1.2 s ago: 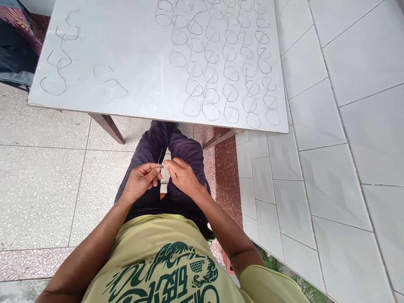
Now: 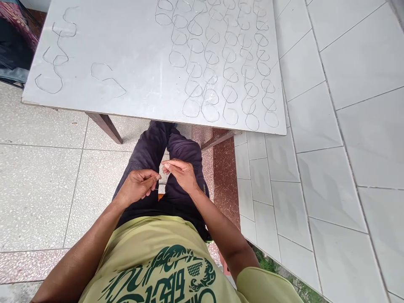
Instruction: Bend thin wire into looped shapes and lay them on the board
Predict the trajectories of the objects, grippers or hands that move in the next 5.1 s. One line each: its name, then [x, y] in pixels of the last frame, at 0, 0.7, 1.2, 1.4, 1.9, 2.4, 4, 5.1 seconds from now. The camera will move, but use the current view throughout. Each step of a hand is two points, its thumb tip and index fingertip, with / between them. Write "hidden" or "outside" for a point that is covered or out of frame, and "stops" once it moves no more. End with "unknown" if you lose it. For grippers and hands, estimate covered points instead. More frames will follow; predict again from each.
thin bent wire: [162, 175] [159, 175] [158, 173] [157, 167] [158, 170] [160, 169] [145, 50] [160, 27]
left hand: [163, 177]/[158, 185] [159, 177]/[161, 182] [158, 175]/[158, 183] [156, 172]/[157, 177] [158, 174]/[159, 178] [159, 174]/[160, 178] [140, 53]/[138, 60] [124, 28]/[123, 31]
right hand: [166, 165]/[161, 164] [163, 168]/[162, 170] [160, 168]/[160, 169] [162, 170]/[159, 169] [160, 168]/[158, 168] [163, 165]/[161, 168] [174, 164]/[171, 171] [175, 164]/[173, 172]

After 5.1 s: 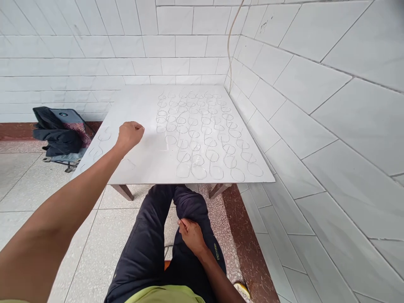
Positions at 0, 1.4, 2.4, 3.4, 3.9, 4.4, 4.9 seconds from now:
thin bent wire: hidden [136, 200] [154, 217] [153, 226] [162, 243] [162, 244] [157, 231]
left hand: [141, 135]/[140, 135] [121, 204]/[123, 204] [148, 228]/[155, 222] [156, 231]/[160, 231] [158, 248]/[165, 249] [159, 251]/[163, 261] [155, 239]/[158, 230]
right hand: [181, 221]/[181, 231] [171, 213]/[170, 207] [165, 218]/[160, 216] [161, 225]/[155, 221] [167, 220]/[159, 228] [163, 228]/[161, 225] [164, 240]/[160, 244]

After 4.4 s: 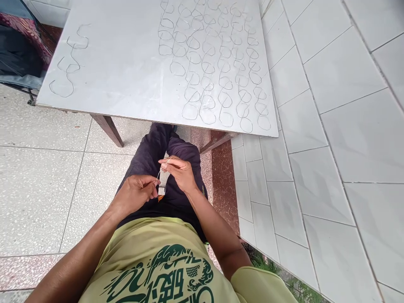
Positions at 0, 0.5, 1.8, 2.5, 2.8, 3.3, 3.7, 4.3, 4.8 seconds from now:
thin bent wire: [160, 178] [154, 168] [159, 172] [160, 173] [158, 172] [163, 184] [154, 170] [154, 163] [155, 164]
left hand: [157, 184]/[160, 192] [152, 175]/[154, 169] [156, 179]/[159, 174] [160, 176]/[159, 171] [157, 172]/[159, 175] [159, 180]/[163, 184] [153, 169]/[158, 171] [154, 168]/[154, 174] [153, 171]/[154, 174]
right hand: [162, 165]/[159, 164] [162, 175]/[157, 179] [165, 173]/[163, 178] [164, 171]/[163, 177] [163, 169]/[161, 173] [162, 166]/[157, 166] [164, 170]/[162, 178] [165, 165]/[166, 175] [165, 167]/[167, 176]

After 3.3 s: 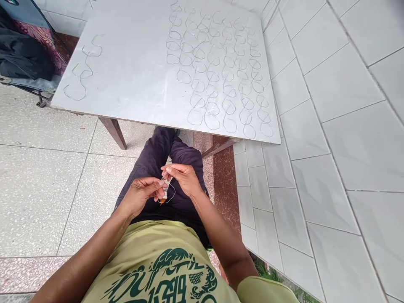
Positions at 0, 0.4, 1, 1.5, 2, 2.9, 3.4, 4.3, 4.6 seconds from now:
thin bent wire: [168, 186] [159, 171] [159, 165] [160, 166] [148, 108] [160, 65] [165, 66] stops
left hand: [164, 182]/[167, 186] [158, 171]/[163, 173] [159, 170]/[159, 176] [158, 173]/[158, 176] [147, 108]/[146, 114] [158, 69]/[154, 57] [114, 46]/[111, 50] unknown
right hand: [167, 168]/[162, 168] [169, 172]/[167, 180] [170, 168]/[171, 177] [170, 169]/[171, 178] [180, 170]/[178, 179] [179, 170]/[177, 179] [178, 171]/[177, 179] [176, 173]/[175, 181] [176, 173]/[175, 181]

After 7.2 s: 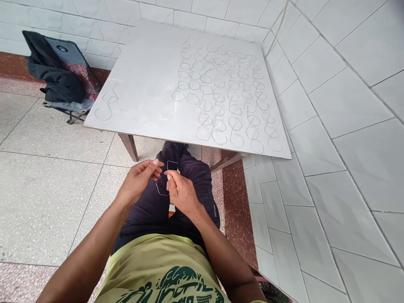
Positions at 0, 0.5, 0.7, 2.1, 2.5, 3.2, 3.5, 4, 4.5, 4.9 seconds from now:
thin bent wire: [165, 177] [162, 182] [162, 184] [164, 193] [169, 184] [170, 187] stops
left hand: [161, 163]/[164, 168] [164, 171]/[167, 171] [163, 174]/[165, 173] [166, 179]/[166, 177] [163, 179]/[168, 182] [165, 180]/[167, 186] [168, 183]/[168, 189] [168, 179]/[170, 186] [167, 183]/[172, 186] [171, 188]/[171, 192]
right hand: [169, 178]/[162, 175] [167, 185]/[161, 185] [167, 187]/[161, 189] [171, 195]/[167, 200] [174, 187]/[168, 189] [173, 189]/[168, 193] [176, 188]/[171, 184] [174, 187]/[172, 192] [170, 190]/[169, 197] [174, 189]/[174, 194]

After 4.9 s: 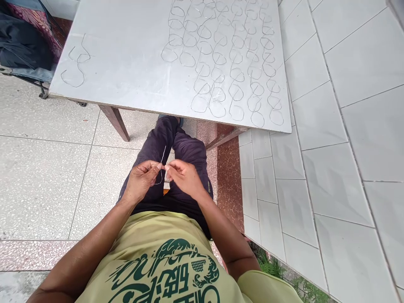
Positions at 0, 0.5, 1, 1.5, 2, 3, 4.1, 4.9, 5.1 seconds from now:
left hand: [162, 166]/[162, 170] [165, 173]/[164, 179] [165, 172]/[161, 180] [163, 169]/[163, 174] [156, 164]/[160, 165] [158, 166]/[162, 169] [157, 166]/[162, 167] [156, 161]/[155, 160] [147, 153]/[152, 153]
right hand: [165, 167]/[166, 172] [165, 170]/[167, 169] [170, 159]/[168, 167] [171, 159]/[166, 165] [163, 169]/[165, 178] [162, 171]/[163, 180] [163, 173]/[162, 180] [163, 172]/[162, 177] [166, 170]/[167, 177]

